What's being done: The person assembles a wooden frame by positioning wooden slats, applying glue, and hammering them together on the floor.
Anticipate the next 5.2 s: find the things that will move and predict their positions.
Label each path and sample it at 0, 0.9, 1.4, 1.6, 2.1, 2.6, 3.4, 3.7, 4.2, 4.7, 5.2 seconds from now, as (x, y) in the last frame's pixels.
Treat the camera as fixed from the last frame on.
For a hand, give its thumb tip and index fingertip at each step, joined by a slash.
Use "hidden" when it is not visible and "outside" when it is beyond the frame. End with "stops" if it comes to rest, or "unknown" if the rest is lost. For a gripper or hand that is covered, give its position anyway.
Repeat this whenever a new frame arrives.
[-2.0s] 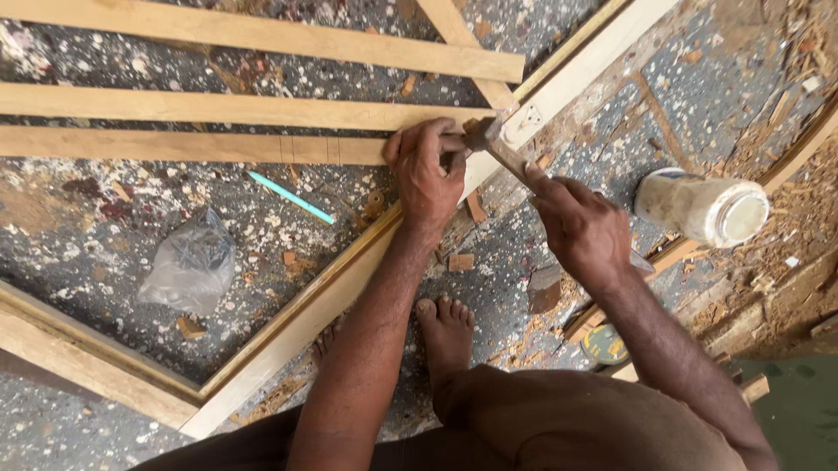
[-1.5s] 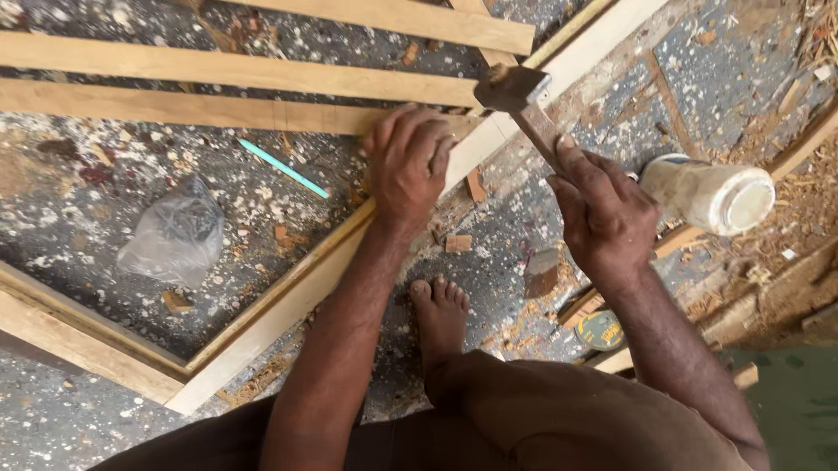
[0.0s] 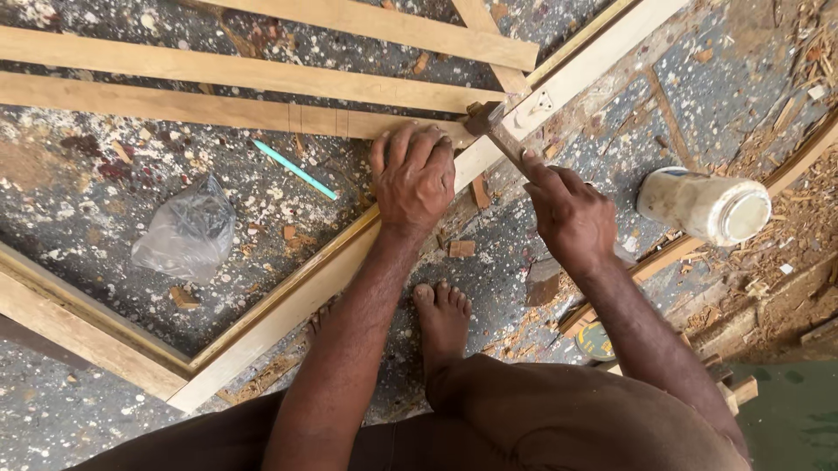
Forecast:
hammer with wooden handle: (508, 147) (527, 145) (514, 140) (529, 167) (501, 155) (496, 205) (435, 242) (437, 242) (437, 245) (450, 256) (448, 253)
small metal nail: hidden hidden hidden hidden hidden hidden hidden hidden (106, 254) (273, 84) (499, 117)
left hand: (446, 142)/(444, 139) (445, 143)/(444, 140) (449, 136)/(448, 134) (448, 143)/(446, 140) (439, 140)/(437, 140) (89, 238)/(73, 246) (164, 256)/(133, 260) (128, 258)/(123, 262) (115, 246)/(105, 248) (280, 83)/(264, 95) (503, 114)/(508, 106)
right hand: (531, 184)/(530, 163) (532, 184)/(540, 165) (524, 182)/(530, 166) (527, 195)/(538, 182) (507, 193)/(517, 175) (498, 238)/(502, 214) (448, 270)/(447, 243) (451, 269)/(450, 241) (450, 273)/(449, 245) (460, 279)/(462, 254) (454, 281)/(458, 256)

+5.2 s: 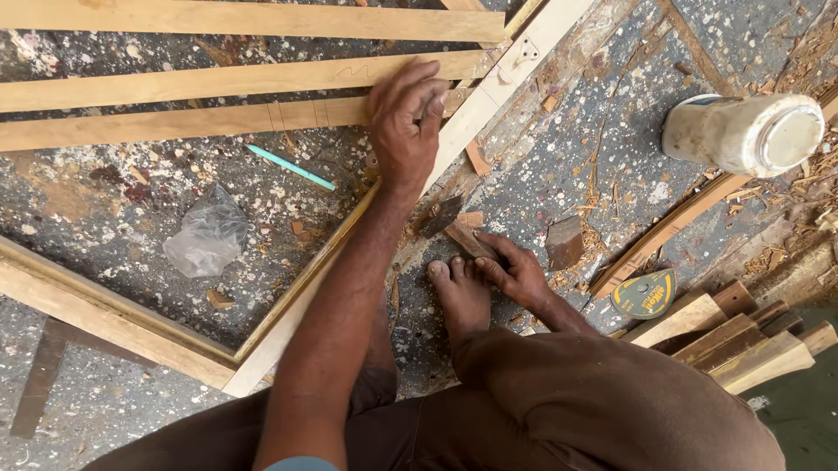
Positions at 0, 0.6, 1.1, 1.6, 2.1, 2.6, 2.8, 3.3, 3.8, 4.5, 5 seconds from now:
hammer with wooden handle: (465, 239) (465, 237) (481, 237) (519, 192) (510, 158) (452, 95) (455, 84) (444, 94) (436, 62) (430, 63) (425, 97)
small metal nail: (437, 97) (440, 96) (433, 90) (416, 93) (413, 89) (405, 91) (411, 90) (407, 96) hidden hidden hidden
left hand: (440, 92)/(441, 83) (441, 99)/(439, 92) (434, 93)/(433, 87) (417, 90)/(415, 84) (412, 91)/(410, 85) (414, 98)/(380, 66) (412, 95)/(376, 67) (411, 91)/(372, 68) (417, 115)/(373, 89) (434, 141)/(362, 103) (436, 140)/(367, 99)
right hand: (480, 264)/(478, 238) (482, 262)/(480, 234) (497, 264)/(494, 235) (532, 229)/(534, 195) (524, 198)/(527, 164) (491, 127)/(482, 100) (485, 119)/(475, 95) (490, 117)/(475, 96) (470, 101)/(461, 79) (460, 105)/(450, 89) (468, 114)/(463, 97)

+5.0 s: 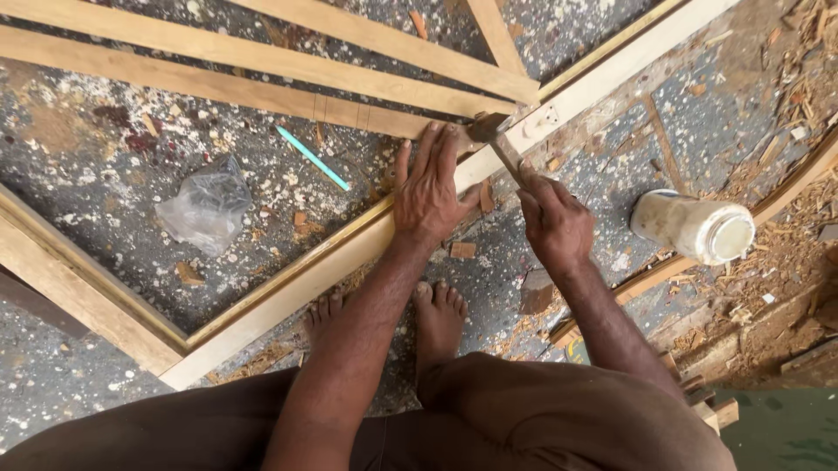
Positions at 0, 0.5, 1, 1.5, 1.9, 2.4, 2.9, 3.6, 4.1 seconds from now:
hammer with wooden handle: (507, 154) (539, 155) (515, 163) (548, 167) (545, 170) (553, 189) (554, 219) (561, 237) (520, 222)
long thin wooden slat: (380, 39) (380, 39) (380, 39) (380, 39) (380, 39) (380, 39) (380, 39) (380, 39) outside
left hand: (479, 189)/(451, 125) (480, 188)/(451, 126) (481, 184)/(453, 122) (480, 184)/(453, 121) (486, 180)/(456, 114) (484, 181)/(483, 122) (481, 164)/(461, 152) (409, 118)/(408, 94) (299, 222)/(295, 206)
right hand: (531, 186)/(538, 173) (534, 191)/(538, 179) (532, 191)/(535, 179) (532, 189)/(543, 174) (531, 189)/(535, 178) (544, 225)/(563, 204) (543, 247)/(564, 225) (551, 244)/(576, 225) (430, 61)/(438, 10)

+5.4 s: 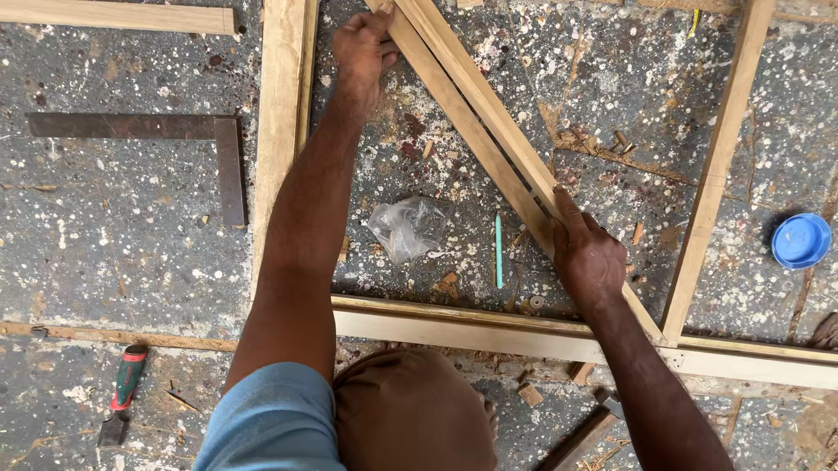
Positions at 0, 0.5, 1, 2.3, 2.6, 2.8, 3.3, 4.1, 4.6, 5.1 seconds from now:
long thin wooden slat: (491, 111) (485, 106) (489, 113) (456, 75) (450, 68) (446, 59) (457, 64) (448, 47) (441, 36) (427, 21)
long thin wooden slat: (481, 109) (478, 107) (487, 114) hidden hidden hidden (453, 71) (453, 71) hidden hidden
left hand: (388, 13)/(391, 29) (389, 16)/(391, 32) (391, 18)/(393, 32) (390, 18)/(392, 35) (386, 18)/(392, 29) outside/(377, 5) outside outside outside outside/(366, 4)
right hand: (556, 219)/(560, 192) (554, 211)/(553, 179) (586, 232)/(589, 199) (517, 150)/(511, 104) (513, 142)/(505, 99) (505, 132)/(502, 91) (512, 139)/(501, 102) (501, 117)/(496, 89) (497, 117)/(489, 65) (500, 95)/(478, 44)

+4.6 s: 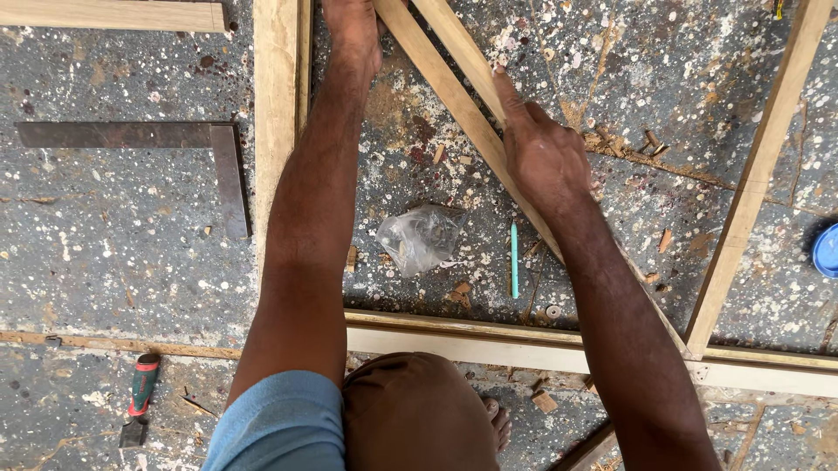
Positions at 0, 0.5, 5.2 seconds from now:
long thin wooden slat: (474, 63) (462, 48) (511, 106)
right hand: (510, 126)/(505, 72) (515, 104)/(494, 48) (529, 140)/(540, 128)

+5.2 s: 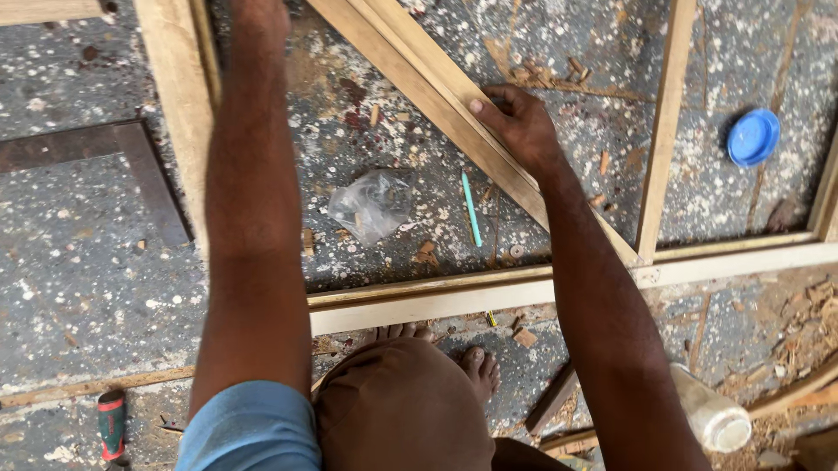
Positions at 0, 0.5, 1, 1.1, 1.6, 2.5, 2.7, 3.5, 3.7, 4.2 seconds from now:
hammer with wooden handle: (555, 392) (555, 392) (555, 392) (555, 392) (555, 392) (555, 392) (555, 392) (569, 347) (561, 352) (600, 171)
small reddish wooden block: hidden (569, 285) (570, 302) (574, 298) (590, 315) (572, 304) (552, 311) (319, 109) (236, 26) hidden
large rectangular wooden frame: (452, 298) (452, 298) (465, 284) (465, 281) (477, 257) (469, 263) stops
long thin wooden slat: (445, 76) (574, 115) stops
left hand: outside (257, 73)/(238, 62) (267, 175)/(204, 150) (270, 173)/(208, 150) (285, 171)/(215, 153) (305, 161)/(244, 129) (421, 217)/(415, 194) (328, 139)/(313, 110) (245, 55)/(225, 29) unknown
right hand: (475, 109)/(486, 95) (585, 244)/(586, 243) (561, 299)/(575, 305) (567, 297)/(580, 305) (591, 348)/(603, 354) (576, 333)/(587, 329) (560, 333)/(563, 328) (567, 351)/(580, 331) (562, 351)/(573, 343) (595, 188)/(606, 164)

